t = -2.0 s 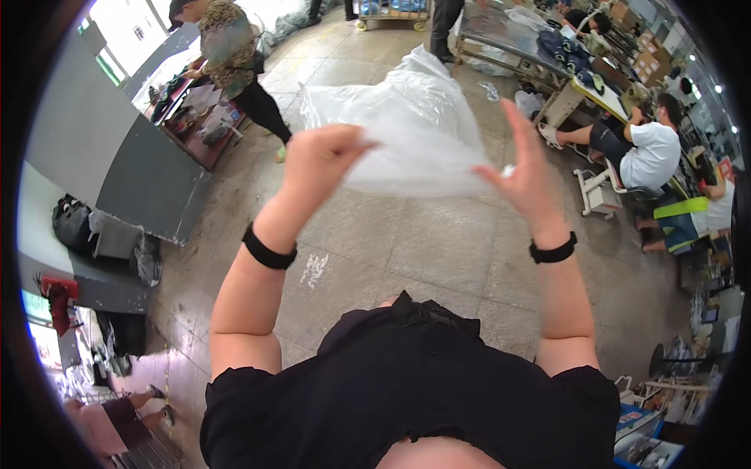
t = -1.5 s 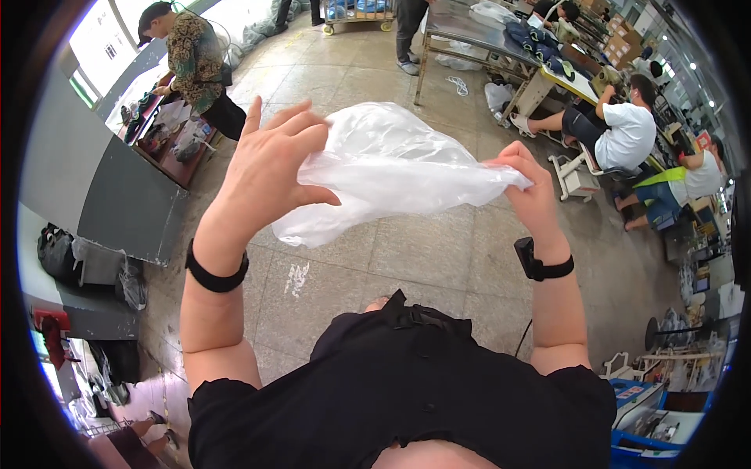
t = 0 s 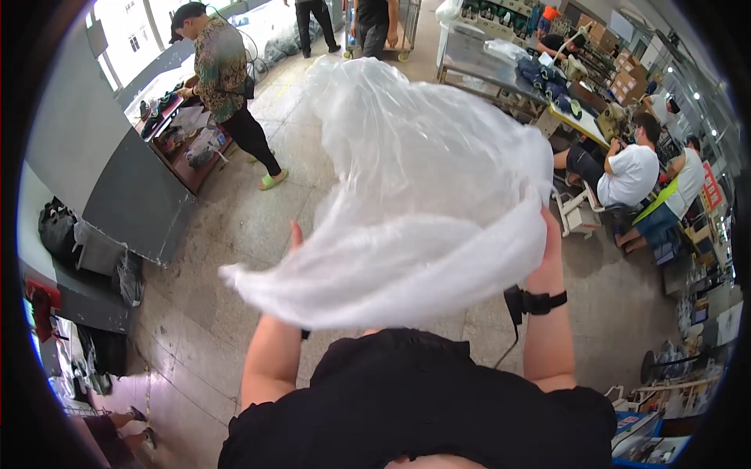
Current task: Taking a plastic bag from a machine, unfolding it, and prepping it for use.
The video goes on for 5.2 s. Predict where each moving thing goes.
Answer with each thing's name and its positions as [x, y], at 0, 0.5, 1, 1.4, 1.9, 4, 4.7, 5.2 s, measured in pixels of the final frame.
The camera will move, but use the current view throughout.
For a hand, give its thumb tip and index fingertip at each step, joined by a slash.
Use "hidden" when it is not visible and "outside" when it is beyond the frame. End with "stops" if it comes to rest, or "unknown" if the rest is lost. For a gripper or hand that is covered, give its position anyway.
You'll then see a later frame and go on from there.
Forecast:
thin translucent plastic bag: [411, 199] [448, 232] [453, 204] [436, 236] [457, 247] [518, 269] [554, 285] [530, 283]
left hand: [287, 223]/[334, 225] [401, 225]/[398, 215] [340, 205]/[335, 184] [306, 198]/[320, 198] [293, 202]/[305, 208] [334, 197]/[345, 217] [306, 189]/[309, 200] [373, 166]/[415, 166]
right hand: [536, 198]/[518, 189] [551, 214]/[538, 208] [554, 232]/[542, 225] [546, 244]/[536, 240] [559, 262]/[550, 260] [598, 293]/[591, 290] [623, 322]/[616, 319] [607, 286]/[606, 285]

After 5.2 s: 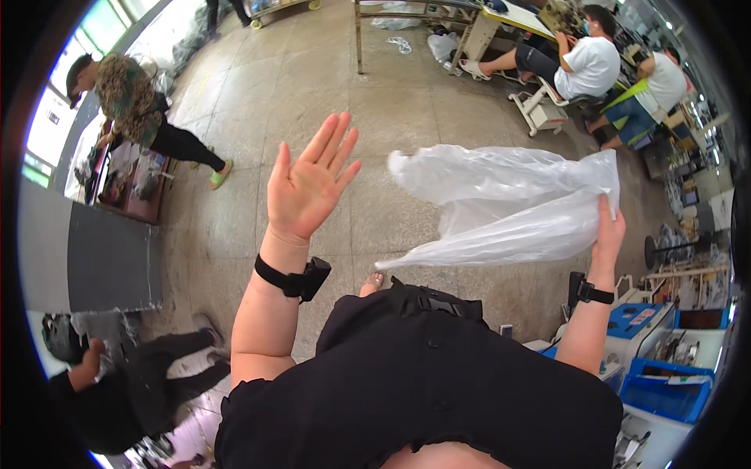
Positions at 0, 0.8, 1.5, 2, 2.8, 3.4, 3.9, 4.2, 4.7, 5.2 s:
thin translucent plastic bag: [516, 205] [504, 374] outside outside outside outside outside outside outside outside
left hand: [283, 138]/[335, 117] [587, 307]/[578, 311] outside outside outside outside outside outside outside outside
right hand: [604, 197]/[602, 194] [509, 406]/[529, 404] outside outside outside outside outside outside outside outside

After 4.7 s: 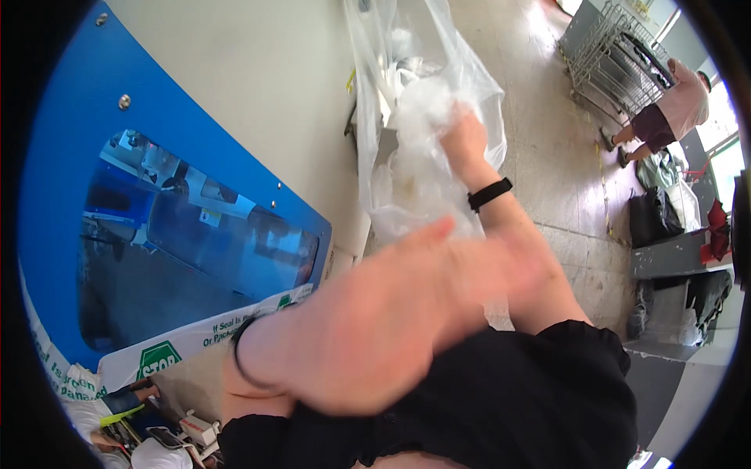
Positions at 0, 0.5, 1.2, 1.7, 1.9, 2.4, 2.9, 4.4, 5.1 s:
thin translucent plastic bag: [440, 152] [462, 140] [456, 164] [326, 241] [332, 309] [285, 450] outside outside [229, 415]
left hand: [448, 330]/[502, 287] [396, 232]/[396, 196] [460, 206]/[436, 151] [343, 235]/[329, 200] [392, 339]/[329, 290] [261, 466]/[257, 448] outside outside [317, 452]/[296, 445]
right hand: [437, 123]/[449, 99] [442, 96]/[450, 53] [424, 94]/[445, 86] [382, 286]/[364, 274] [386, 292]/[383, 281] [315, 441]/[273, 428] outside outside [255, 456]/[254, 466]

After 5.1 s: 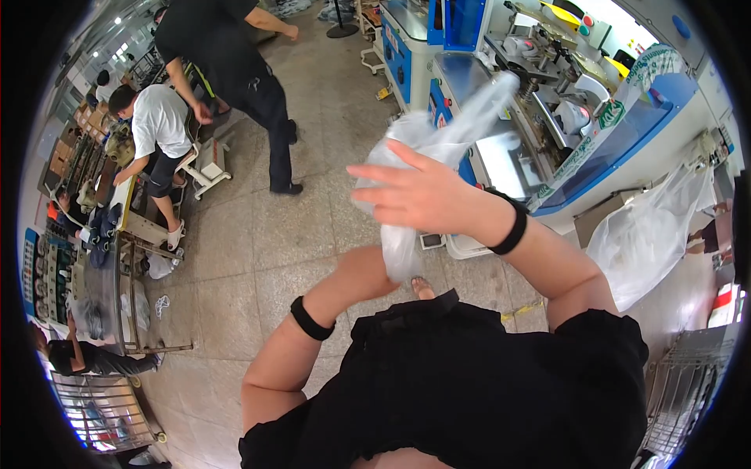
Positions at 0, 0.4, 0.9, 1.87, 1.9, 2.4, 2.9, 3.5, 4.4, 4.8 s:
thin translucent plastic bag: [417, 164] [370, 247] [356, 239] [325, 216] [324, 216] [323, 234] [321, 212] [300, 221] [302, 177] [302, 125]
left hand: [402, 275]/[395, 250] [359, 238]/[354, 234] [333, 225]/[314, 224] [307, 212]/[302, 210] [306, 212]/[301, 211] [325, 225]/[322, 221] [318, 224]/[314, 219] [305, 222]/[301, 211] [297, 177]/[293, 172] [295, 109]/[293, 113]
right hand: [398, 200]/[385, 201] [378, 272]/[369, 254] [383, 275]/[384, 262] [365, 249]/[365, 239] [366, 252]/[365, 242] [342, 230]/[338, 217] [331, 249]/[331, 243] [320, 247]/[309, 218] [315, 177]/[313, 167] [318, 129]/[315, 119]

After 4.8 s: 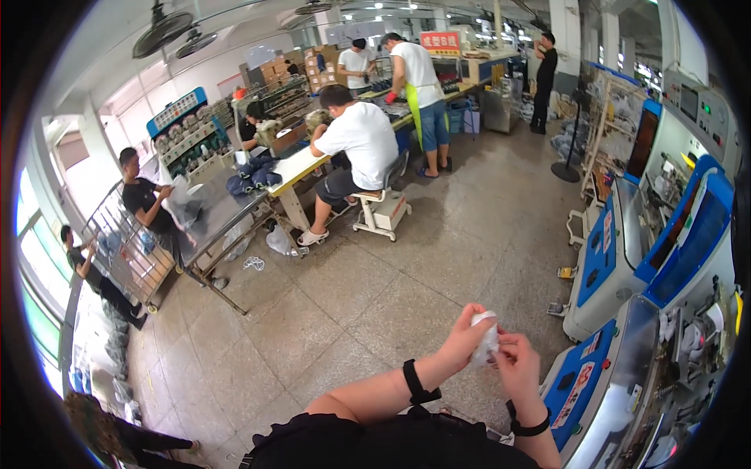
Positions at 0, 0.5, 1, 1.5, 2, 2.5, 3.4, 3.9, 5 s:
thin translucent plastic bag: [485, 337] [549, 290] [589, 264] [641, 312] [666, 320] hidden hidden hidden hidden
left hand: [492, 317]/[487, 315] [552, 282]/[550, 281] [597, 261]/[596, 267] [628, 276]/[621, 287] [611, 260]/[607, 271] [622, 287]/[615, 295] [450, 436]/[441, 417] [211, 416]/[202, 377] [73, 280]/[85, 284]
right hand: [493, 355]/[499, 340] [553, 298]/[562, 296] [591, 270]/[601, 265] [636, 318]/[644, 318] [661, 321]/[670, 321] [631, 335]/[645, 335] [396, 284]/[405, 287] [294, 282]/[298, 302] [190, 299]/[196, 306]

